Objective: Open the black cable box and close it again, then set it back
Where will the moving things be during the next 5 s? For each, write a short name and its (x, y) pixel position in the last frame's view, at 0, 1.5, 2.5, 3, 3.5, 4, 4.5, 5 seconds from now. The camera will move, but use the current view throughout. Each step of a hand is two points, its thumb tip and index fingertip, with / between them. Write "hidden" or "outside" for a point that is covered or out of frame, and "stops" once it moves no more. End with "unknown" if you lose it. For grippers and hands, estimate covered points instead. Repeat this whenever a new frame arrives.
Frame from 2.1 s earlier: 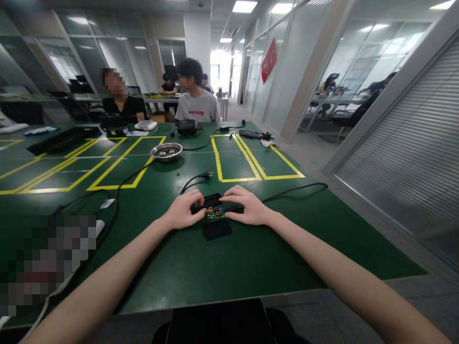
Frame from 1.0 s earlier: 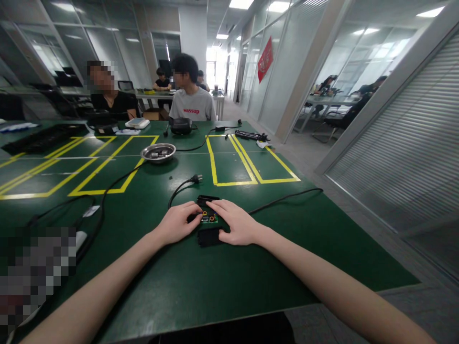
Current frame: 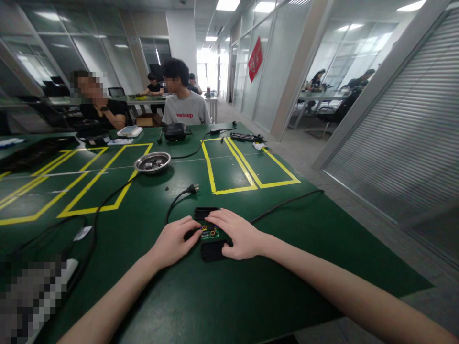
black cable box lid: (206, 212) (206, 212) (206, 212) (206, 212) (206, 212) (208, 213) (208, 219) (212, 229)
black cable box base: (212, 251) (212, 250) (212, 250) (212, 249) (212, 240) stops
green circuit board with black power cord: (209, 232) (212, 242) (211, 246) (212, 244) (212, 235) stops
left hand: (199, 229)/(200, 232) (202, 243)/(201, 244) (198, 248)/(191, 248) (199, 245)/(187, 252) (200, 235)/(193, 244) (205, 249)/(199, 234) (207, 245)/(205, 207) (208, 247)/(211, 233)
right hand: (223, 247)/(202, 221) (227, 240)/(223, 239) (226, 245)/(225, 244) (223, 239)/(227, 245) (222, 234)/(227, 234) (223, 239)/(220, 235) (222, 244)/(217, 229) (221, 242)/(212, 227)

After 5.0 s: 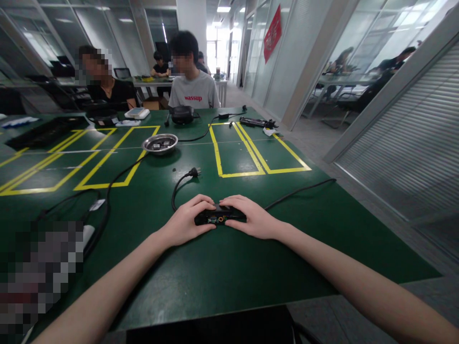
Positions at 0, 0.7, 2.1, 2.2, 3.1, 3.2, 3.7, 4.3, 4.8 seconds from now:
black cable box lid: (217, 209) (217, 212) (220, 217) (220, 216) (221, 219) (222, 215) (281, 161) (288, 162) (292, 167)
black cable box base: (217, 222) (218, 218) (221, 223) (220, 222) (220, 225) (221, 220) (278, 164) (285, 166) (290, 171)
left hand: (213, 225)/(216, 213) (215, 217)/(215, 211) (219, 223)/(213, 218) (220, 224)/(215, 216) (219, 221)/(214, 223) (218, 220)/(219, 209) (216, 226)/(227, 209) (218, 228)/(228, 217) (217, 228)/(227, 219)
right hand: (226, 222)/(218, 208) (226, 221)/(219, 210) (225, 226)/(223, 215) (225, 225)/(222, 214) (224, 232)/(209, 218) (225, 228)/(209, 214) (275, 164)/(280, 153) (283, 166)/(290, 156) (286, 170)/(293, 161)

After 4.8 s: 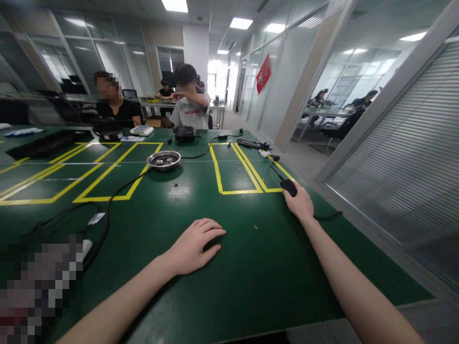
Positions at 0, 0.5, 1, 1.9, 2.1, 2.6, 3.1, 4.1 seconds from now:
black cable box lid: (288, 186) (284, 186) (289, 182) hidden hidden (225, 220) stops
black cable box base: (288, 190) (284, 190) (284, 192) (284, 191) (278, 192) (238, 256) (229, 265) (229, 265)
green circuit board with black power cord: hidden hidden (284, 187) (289, 186) (290, 186) (235, 235) (232, 242) (226, 239)
left hand: (218, 246)/(229, 236) (219, 247)/(228, 236) (219, 247)/(227, 238) (218, 247)/(226, 241) (219, 247)/(226, 241) (222, 248)/(224, 227) (221, 258)/(224, 226) (212, 237)/(211, 241)
right hand: (283, 189)/(289, 181) (280, 190)/(285, 183) (295, 184)/(294, 182) unknown

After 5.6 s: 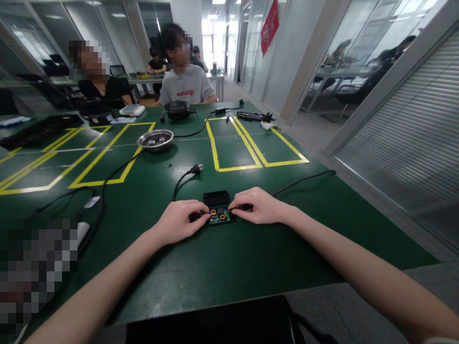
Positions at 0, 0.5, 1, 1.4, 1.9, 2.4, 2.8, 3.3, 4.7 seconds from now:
black cable box lid: (216, 198) (216, 198) (216, 198) (215, 199) (218, 202) (221, 208) (221, 214) (219, 212) (214, 221)
black cable box base: (220, 221) (220, 218) (219, 217) (221, 219) (221, 219) (223, 221) (221, 222) (219, 219) (213, 227)
left hand: (208, 216)/(208, 218) (207, 224)/(207, 217) (208, 220)/(205, 220) (214, 226)/(216, 193) (212, 226)/(219, 197) (212, 225)/(219, 203) (213, 225)/(218, 209) (214, 224)/(217, 205) (227, 237)/(203, 222)
right hand: (233, 213)/(230, 215) (235, 214)/(230, 215) (235, 215)/(233, 217) (230, 206)/(221, 199) (233, 210)/(225, 199) (236, 211)/(230, 208) (231, 227)/(224, 213) (230, 220)/(226, 211) (217, 232)/(219, 218)

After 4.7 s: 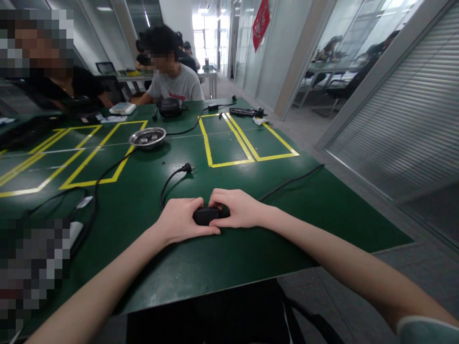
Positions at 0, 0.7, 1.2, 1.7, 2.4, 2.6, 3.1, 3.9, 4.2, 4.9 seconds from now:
black cable box lid: (207, 214) (208, 209) (208, 206) (209, 203) (210, 203) (220, 187) (285, 144) (289, 147) (288, 149) (286, 151)
black cable box base: (207, 221) (208, 214) (209, 211) (209, 208) (210, 209) (220, 192) (284, 149) (288, 151) (288, 153) (285, 155)
left hand: (221, 230)/(197, 217) (219, 223)/(199, 211) (216, 216)/(208, 205) (212, 212)/(201, 207) (203, 200)/(200, 205) (201, 199)/(205, 187) (210, 211)/(215, 207) stops
right hand: (211, 225)/(213, 212) (214, 219)/(220, 212) (215, 213)/(213, 205) (214, 213)/(208, 200) (213, 214)/(195, 197) (222, 194)/(208, 178) (277, 150)/(284, 138) (282, 154)/(288, 144) (281, 154)/(288, 146) (280, 153)/(285, 149)

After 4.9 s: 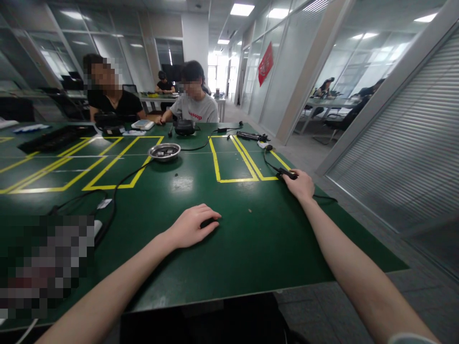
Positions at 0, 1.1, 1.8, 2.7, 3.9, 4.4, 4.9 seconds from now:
black cable box lid: (288, 173) (290, 175) hidden (209, 200) (211, 197) stops
black cable box base: (287, 177) (284, 180) hidden (220, 234) (214, 226) (212, 227) (211, 223)
green circuit board with black power cord: hidden (295, 174) (219, 225) (227, 207) (209, 212) stops
left hand: (217, 224)/(221, 221) (218, 224)/(222, 223) (224, 233)/(223, 215) (217, 230)/(218, 203) (209, 224)/(213, 201) (209, 221)/(211, 201) (208, 219)/(208, 203)
right hand: (283, 175)/(288, 171) (286, 175)/(291, 172) (221, 233)/(212, 222) (245, 205)/(250, 207) (230, 210)/(232, 211) stops

